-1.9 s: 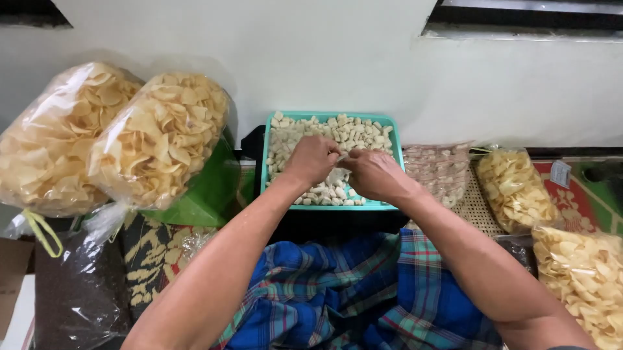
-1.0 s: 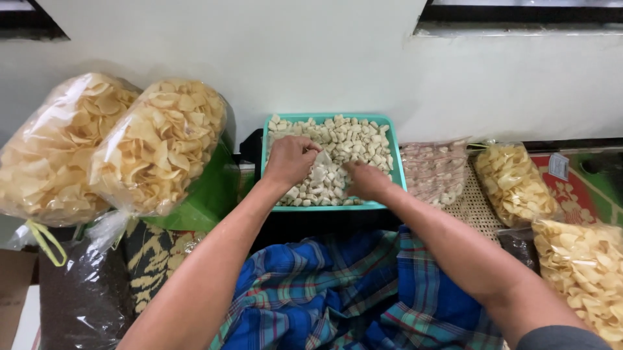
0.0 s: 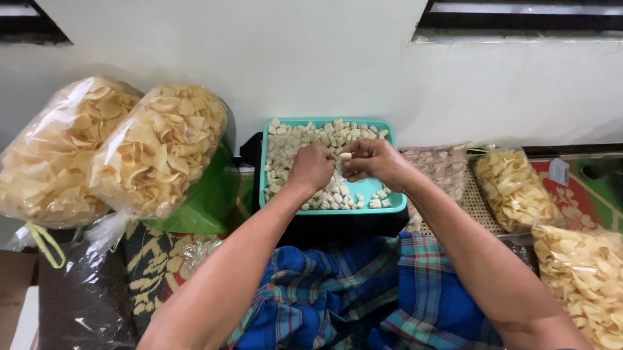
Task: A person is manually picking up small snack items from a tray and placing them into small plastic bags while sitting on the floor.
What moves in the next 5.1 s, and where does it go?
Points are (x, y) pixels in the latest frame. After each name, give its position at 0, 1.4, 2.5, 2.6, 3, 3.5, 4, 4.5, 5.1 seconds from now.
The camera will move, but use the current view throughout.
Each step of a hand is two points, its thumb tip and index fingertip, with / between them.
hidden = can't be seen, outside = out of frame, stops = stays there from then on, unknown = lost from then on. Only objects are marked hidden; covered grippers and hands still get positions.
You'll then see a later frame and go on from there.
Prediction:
small clear plastic zip bag: (337, 172) (336, 177) (339, 170) (341, 168) (340, 166) (343, 167) (339, 169) (345, 159) (350, 159)
left hand: (329, 160)/(336, 165) (327, 164)/(333, 168) (335, 172)/(337, 169) (339, 171)/(340, 166) (346, 184)/(347, 157) (341, 155)/(344, 155) (345, 149)/(350, 144) (343, 154)/(343, 156) (346, 174)/(346, 158)
right hand: (347, 164)/(343, 153) (351, 172)/(341, 165) (351, 159)/(352, 157) (352, 156)/(356, 156) (351, 165)/(344, 159) (353, 160)/(348, 155) (352, 164)/(342, 157) (352, 151)/(350, 149) (356, 145)/(354, 149)

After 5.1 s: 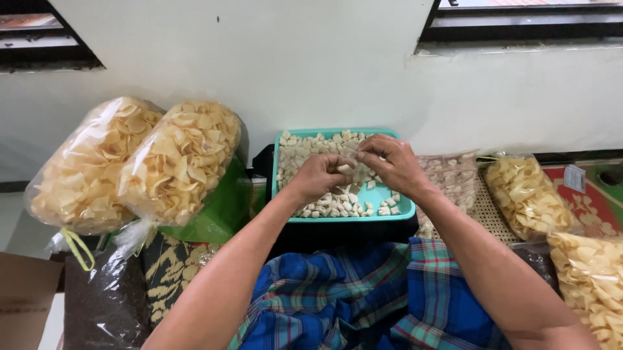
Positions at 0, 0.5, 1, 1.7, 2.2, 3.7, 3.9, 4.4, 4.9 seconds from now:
small clear plastic zip bag: (355, 166) (341, 171) (331, 178) (338, 187) (336, 183) (333, 187) (337, 182) stops
left hand: (352, 181)/(352, 166) (342, 180)/(340, 166) (333, 162)/(329, 163) (331, 176)/(336, 176) (319, 173)/(331, 178) (325, 175)/(332, 179) (343, 163)/(337, 167) (349, 185)/(346, 174) (345, 171)/(341, 163)
right hand: (360, 153)/(358, 156) (346, 162)/(346, 159) (337, 175)/(338, 172) (340, 184)/(337, 177) (352, 197)/(358, 193) (342, 191)/(340, 184) (347, 182)/(347, 178) (350, 173)/(350, 166) (350, 165)/(351, 159)

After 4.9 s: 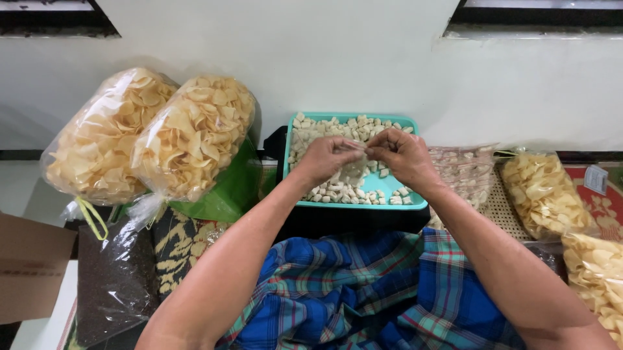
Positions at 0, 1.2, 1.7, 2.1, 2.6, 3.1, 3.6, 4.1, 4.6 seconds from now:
small clear plastic zip bag: (354, 163) (351, 166) (438, 148) (488, 218) (461, 210) (447, 212) hidden hidden hidden
left hand: (362, 157)/(358, 149) (348, 150)/(351, 155) (372, 149)/(373, 138) (353, 171)/(357, 159) (361, 176)/(364, 159) (358, 179)/(362, 164) (310, 122)/(312, 116) (300, 132)/(304, 128) (308, 155)/(303, 149)
right hand: (368, 152)/(370, 145) (386, 156)/(388, 158) (460, 141)/(461, 142) (502, 214)/(503, 217) (468, 207)/(462, 212) (453, 222)/(451, 211) (420, 222)/(408, 220) (405, 227)/(408, 235) (430, 231)/(445, 239)

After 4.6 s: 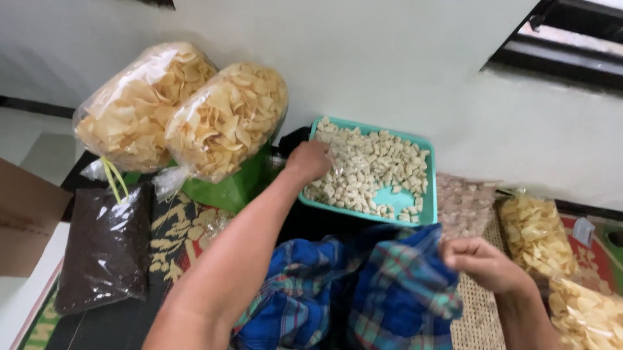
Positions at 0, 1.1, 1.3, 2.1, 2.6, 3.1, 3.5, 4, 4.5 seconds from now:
small clear plastic zip bag: (338, 156) (349, 150) (361, 151) (380, 170) (379, 188) (381, 187) (382, 185) (376, 193) (371, 189)
left hand: (331, 162)/(326, 155) (339, 151)/(334, 156) (353, 148)/(350, 153) (409, 157)/(385, 136) (390, 178)/(381, 184) (386, 172)/(386, 180) (397, 175)/(387, 181) (386, 179)/(386, 185) (386, 177)/(382, 174)
right hand: (447, 262)/(459, 273) (448, 335)/(437, 325) (420, 248)/(415, 247) (393, 172)/(391, 166) (398, 176)/(395, 172) (400, 176)/(394, 175) (400, 177)/(395, 172) (394, 179)/(388, 175) (385, 182)/(383, 182)

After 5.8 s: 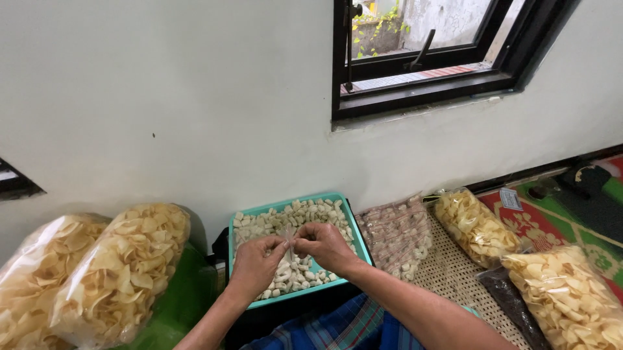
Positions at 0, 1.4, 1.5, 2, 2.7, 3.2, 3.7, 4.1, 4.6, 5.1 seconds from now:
small clear plastic zip bag: (290, 255) (292, 241) (288, 240) (283, 251) (279, 244) (280, 247) (277, 247) (277, 246) (278, 238) (281, 247)
left hand: (285, 246)/(287, 248) (288, 234)/(290, 237) (286, 238)/(285, 241) (283, 242)/(283, 245) (273, 241)/(280, 248) (280, 243)/(281, 250) (274, 236)/(276, 242) (276, 238)/(278, 245) (272, 241)/(271, 244) (269, 248)/(274, 238)
right hand: (294, 244)/(295, 249) (293, 235)/(294, 237) (292, 237)/(292, 239) (287, 241)/(290, 247) (289, 242)/(288, 246) (285, 244)/(287, 249) (282, 243)/(285, 240) (281, 243)/(279, 244) (288, 239)/(285, 243) (291, 243)/(295, 249)

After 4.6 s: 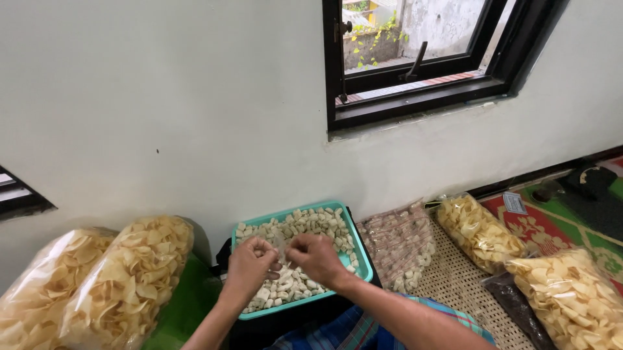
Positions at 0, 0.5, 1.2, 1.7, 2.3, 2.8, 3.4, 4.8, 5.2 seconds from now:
small clear plastic zip bag: (279, 251) (283, 260) (285, 266) (279, 256) (273, 258) (278, 257) (289, 255) (285, 257) (284, 265)
handful of small white snack pieces: hidden hidden hidden hidden hidden (303, 229) (289, 239) (283, 245) hidden
left hand: (274, 254)/(273, 257) (270, 261)/(275, 251) (275, 263)/(275, 258) (266, 247)/(272, 255) (261, 252)/(263, 257) (267, 246)/(268, 259) (274, 247)/(278, 254) stops
right hand: (289, 252)/(287, 256) (293, 255)/(297, 262) (299, 256)/(295, 259) (330, 243)/(329, 237) (321, 260)/(317, 252) (297, 232)/(298, 225) (286, 243)/(281, 234) (298, 262)/(288, 255) (288, 260)/(287, 254)

